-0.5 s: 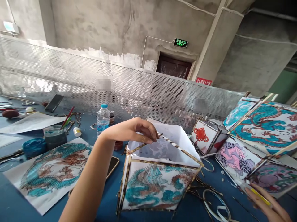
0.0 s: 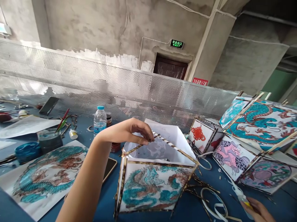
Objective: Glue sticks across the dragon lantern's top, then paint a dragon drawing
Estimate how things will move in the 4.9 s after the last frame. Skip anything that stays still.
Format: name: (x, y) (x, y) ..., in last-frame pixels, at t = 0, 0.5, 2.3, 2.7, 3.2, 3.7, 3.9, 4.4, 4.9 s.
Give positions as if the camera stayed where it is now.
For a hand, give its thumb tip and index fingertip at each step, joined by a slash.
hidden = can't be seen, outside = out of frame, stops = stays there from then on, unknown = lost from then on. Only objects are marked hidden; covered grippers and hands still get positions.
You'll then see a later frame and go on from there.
left hand: (148, 144)/(154, 141) (148, 146)/(155, 140) (148, 138)/(154, 134) (140, 108)/(143, 109) (147, 110)/(151, 117) (147, 108)/(151, 116) (144, 108)/(150, 115) (143, 107)/(148, 114) (120, 130)/(129, 122)

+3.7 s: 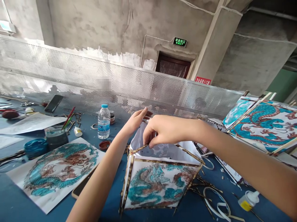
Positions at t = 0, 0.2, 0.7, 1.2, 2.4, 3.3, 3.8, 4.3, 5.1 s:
left hand: (152, 107)/(156, 114) (150, 107)/(154, 114) (148, 105)/(152, 112) (127, 128)/(135, 120) (135, 161)/(132, 140) (132, 169)/(129, 147) (92, 137)/(116, 122) (122, 97)/(130, 96) (130, 102)/(133, 100)
right hand: (151, 146)/(146, 149) (152, 146)/(146, 150) (152, 146)/(146, 150) (153, 147)/(143, 150) (151, 148)/(143, 150) (151, 149)/(143, 148) (178, 127)/(166, 113) outside/(293, 212) (236, 198)/(258, 195)

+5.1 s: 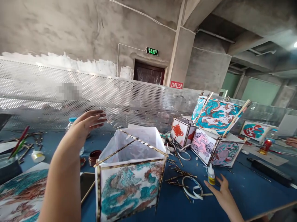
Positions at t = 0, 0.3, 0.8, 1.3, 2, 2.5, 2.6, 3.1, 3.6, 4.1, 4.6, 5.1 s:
white glue bottle with yellow label: (211, 176) (201, 173) (204, 152) (149, 116) (139, 122) (138, 122) (138, 122) (144, 115) (141, 120) stops
left hand: (99, 114)/(103, 112) (99, 116)/(102, 113) (104, 117)/(105, 115) (109, 117)/(109, 116) (108, 118)/(110, 116) (107, 118)/(109, 116) (107, 118)/(109, 116) (106, 119)/(108, 117) stops
right hand: (205, 180)/(220, 173) (200, 175)/(204, 170) (204, 151)/(205, 151) (149, 119)/(152, 110) (137, 121)/(142, 117) (137, 121)/(142, 118) (137, 121)/(143, 118) (146, 111)/(147, 105) (142, 122)/(143, 114) (138, 123)/(144, 116) (138, 123)/(145, 117) (138, 122)/(145, 118)

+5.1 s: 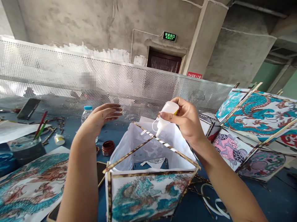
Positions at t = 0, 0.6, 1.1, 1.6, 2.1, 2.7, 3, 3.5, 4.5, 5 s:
white glue bottle with yellow label: (167, 115) (170, 108) (167, 115) (165, 115) (172, 108) (167, 112) (167, 114) (165, 113) (178, 106) (188, 110)
right hand: (160, 116)/(169, 111) (172, 104)/(168, 96) (164, 111)/(165, 106) (160, 112)/(163, 108) (168, 102)/(170, 98) (166, 112)/(165, 103) (163, 112)/(165, 105) (162, 110)/(166, 106) (178, 102)/(180, 95) (187, 106)/(189, 103)

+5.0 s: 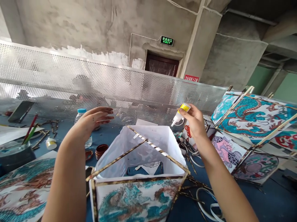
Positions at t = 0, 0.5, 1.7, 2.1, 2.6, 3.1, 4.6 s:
white glue bottle with yellow label: (181, 113) (193, 116) (197, 115) (193, 115) (188, 116) (186, 116) (195, 126)
left hand: (108, 112)/(112, 110) (115, 109)/(123, 107) (174, 128)/(171, 130) (172, 129)/(173, 131) (171, 129)/(172, 130) (170, 130)/(171, 129) (171, 123)/(174, 122)
right hand: (179, 109)/(182, 107) (192, 112)/(195, 109) (195, 112)/(199, 108) (190, 113)/(196, 109) (186, 113)/(191, 109) (184, 112)/(187, 109) (192, 127)/(192, 124)

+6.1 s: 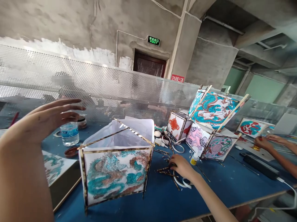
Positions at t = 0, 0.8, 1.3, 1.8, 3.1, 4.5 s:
mottled bamboo stick: (168, 168) (171, 134) (172, 142) (171, 131) (160, 102) (140, 122)
thin dark bamboo stick: hidden hidden hidden hidden (149, 98) (64, 135)
left hand: (75, 109)/(82, 101) (70, 111)/(76, 104) (76, 111)/(81, 105) (73, 110)/(75, 105) (144, 97)/(143, 98) (64, 122)/(67, 116)
right hand: (171, 165)/(169, 166) (174, 132)/(173, 134) (177, 141)/(177, 142) (173, 129)/(172, 130) (174, 103)/(170, 103) (145, 121)/(140, 122)

